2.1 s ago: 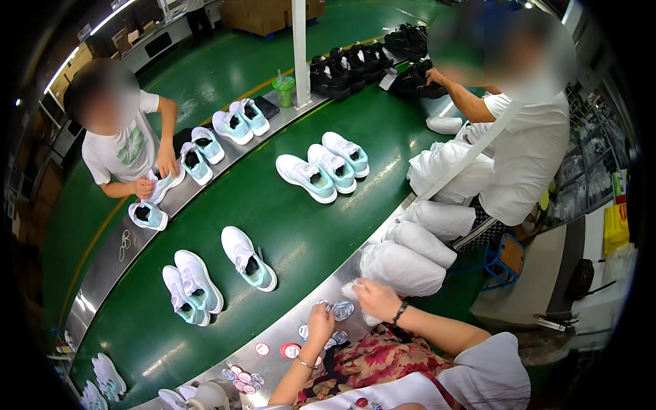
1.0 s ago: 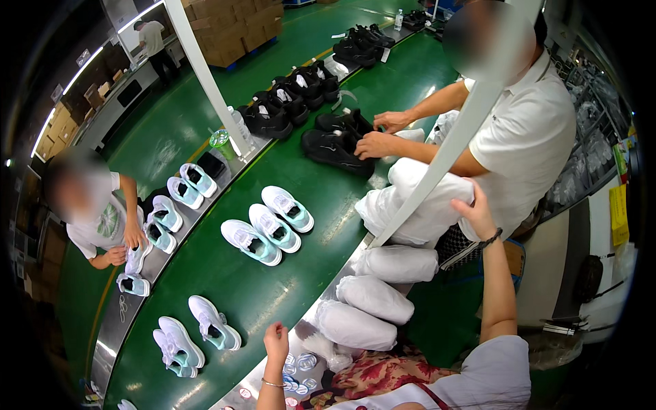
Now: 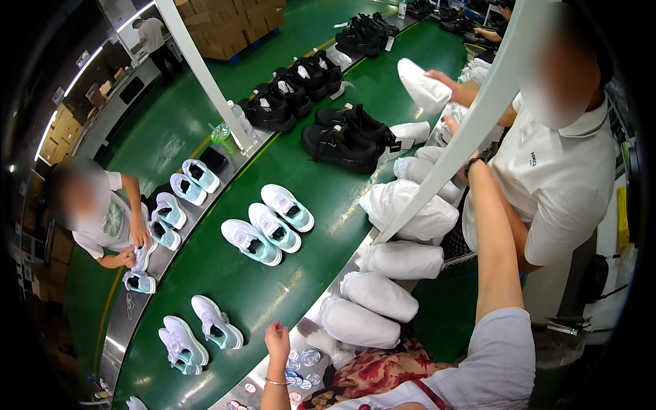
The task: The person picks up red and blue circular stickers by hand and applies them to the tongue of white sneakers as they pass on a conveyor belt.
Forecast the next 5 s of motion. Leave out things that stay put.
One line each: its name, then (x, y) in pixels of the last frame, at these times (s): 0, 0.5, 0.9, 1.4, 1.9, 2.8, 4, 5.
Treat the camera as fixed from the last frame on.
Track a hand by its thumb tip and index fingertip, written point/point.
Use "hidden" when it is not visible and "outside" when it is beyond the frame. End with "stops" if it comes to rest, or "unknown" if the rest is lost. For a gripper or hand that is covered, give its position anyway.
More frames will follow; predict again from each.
left hand: (284, 330)/(278, 325) (285, 342)/(280, 337) (282, 346)/(276, 342) (284, 351)/(278, 347) (283, 357)/(274, 354) (279, 364)/(272, 359) (286, 361)/(279, 357) (288, 352)/(282, 347)
right hand: (444, 127)/(452, 118) (457, 201)/(465, 193) (442, 197)/(450, 182) (443, 195)/(447, 178) (440, 171)/(442, 159) (463, 186)/(460, 173) (455, 178)/(450, 171) (336, 270)/(328, 252)

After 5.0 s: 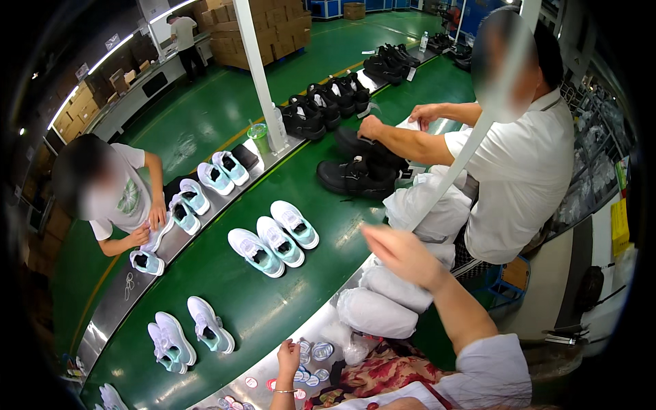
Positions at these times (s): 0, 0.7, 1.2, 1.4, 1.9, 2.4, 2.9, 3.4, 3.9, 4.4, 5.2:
white and mint sneaker: (210, 325) (210, 325) (209, 323) (210, 320) (199, 306) stops
white and mint sneaker: (255, 252) (255, 252) (264, 252) (259, 256) (234, 274) (217, 287) stops
white and mint sneaker: (280, 241) (280, 241) (280, 241) (280, 241) (280, 248) (257, 272) (251, 286) (266, 272) stops
white and mint sneaker: (294, 223) (294, 223) (294, 223) (294, 223) (298, 228) (284, 260) (294, 261) (298, 256) (291, 262) stops
left hand: (302, 342)/(296, 338) (255, 364)/(250, 360) (228, 347)/(217, 341) (230, 340)/(224, 338) (260, 308)/(253, 300) (273, 305)/(267, 294) (269, 313)/(267, 307) (290, 296)/(291, 291) (285, 308)/(282, 298) (339, 356)/(339, 350) (353, 359)/(355, 354)
right hand: (386, 239)/(381, 224) (294, 274)/(293, 272) (282, 273)/(274, 266) (274, 283)/(273, 281) (299, 268)/(294, 256) (284, 298)/(277, 287) (317, 289)/(310, 281) (320, 277)/(318, 275) (332, 295)/(330, 290) (339, 325)/(345, 325) (313, 329)/(312, 326)

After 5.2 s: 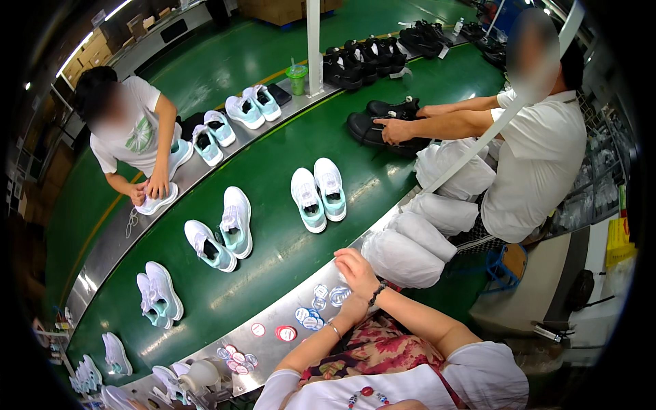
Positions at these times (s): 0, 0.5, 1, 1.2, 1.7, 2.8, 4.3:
round blue and white label: hidden hidden hidden (343, 295) (340, 292) (334, 292) (331, 289)
left hand: (367, 307)/(368, 302) (332, 294)/(328, 288) (320, 295)/(319, 293) (337, 295)/(333, 290) (341, 296)/(335, 289) (337, 293)/(336, 290) (329, 287)/(330, 286)
right hand: (342, 264)/(342, 260) (346, 283)/(348, 281) (367, 285)/(369, 285) (360, 294)/(363, 291) (363, 294)/(365, 293) (339, 288)/(339, 287) (337, 285)/(338, 284)

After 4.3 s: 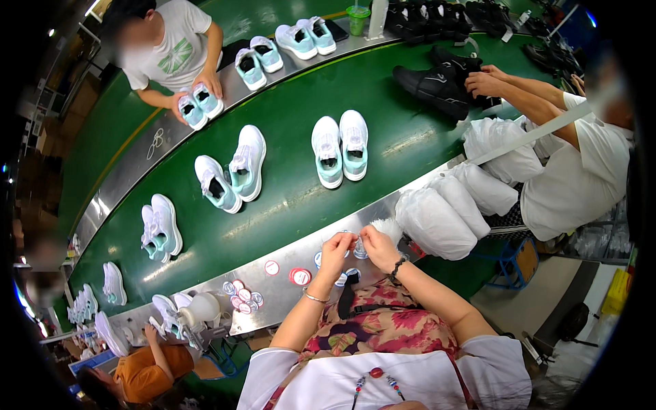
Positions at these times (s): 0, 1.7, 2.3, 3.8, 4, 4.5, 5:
round blue and white label: (356, 240) (324, 250) (318, 241) (306, 247) (312, 246) (323, 245) (327, 236)
left hand: (354, 238)/(356, 237) (326, 250)/(325, 248) (321, 238)/(321, 234) (309, 246)/(311, 242) (315, 247)/(316, 243) (320, 245)/(324, 246) (323, 239)/(322, 237)
right hand: (363, 236)/(364, 236) (334, 246)/(339, 247) (323, 237)/(329, 237) (311, 245)/(318, 243) (318, 243)/(325, 241) (327, 243)/(331, 242) (324, 240)/(324, 235)

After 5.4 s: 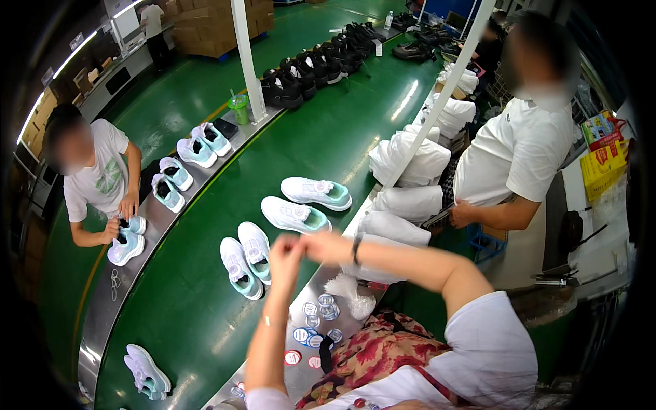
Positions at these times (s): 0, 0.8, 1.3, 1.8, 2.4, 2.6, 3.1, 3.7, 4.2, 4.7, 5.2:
round blue and white label: (301, 243) (464, 86) (472, 157) hidden hidden hidden hidden hidden hidden (469, 166) hidden
left hand: (304, 243)/(301, 246) (294, 306)/(294, 303) (286, 314)/(286, 312) (256, 310)/(257, 312) (282, 300)/(280, 299) (255, 307)/(249, 307) (266, 296)/(266, 296) (345, 277)/(341, 269) (345, 276)/(342, 278) (284, 262)/(279, 252) (266, 305)/(263, 304)
right hand: (303, 253)/(301, 249) (470, 84)/(471, 86) (474, 150)/(473, 151) (446, 100)/(447, 103) (452, 153)/(451, 157) (467, 58)/(468, 60) (451, 96)/(450, 101) (353, 263)/(354, 261) (349, 279)/(353, 276) (468, 177)/(465, 181) (447, 174)/(447, 177)

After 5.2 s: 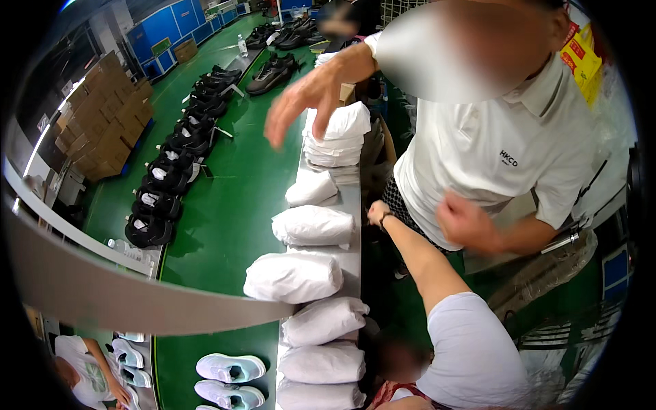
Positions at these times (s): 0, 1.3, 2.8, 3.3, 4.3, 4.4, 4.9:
round blue and white label: hidden (393, 359) (246, 183) (240, 268) outside outside outside
right hand: (368, 209)/(369, 213) (392, 357)/(394, 357) (245, 181)/(245, 182) (263, 95)/(265, 94) outside outside outside

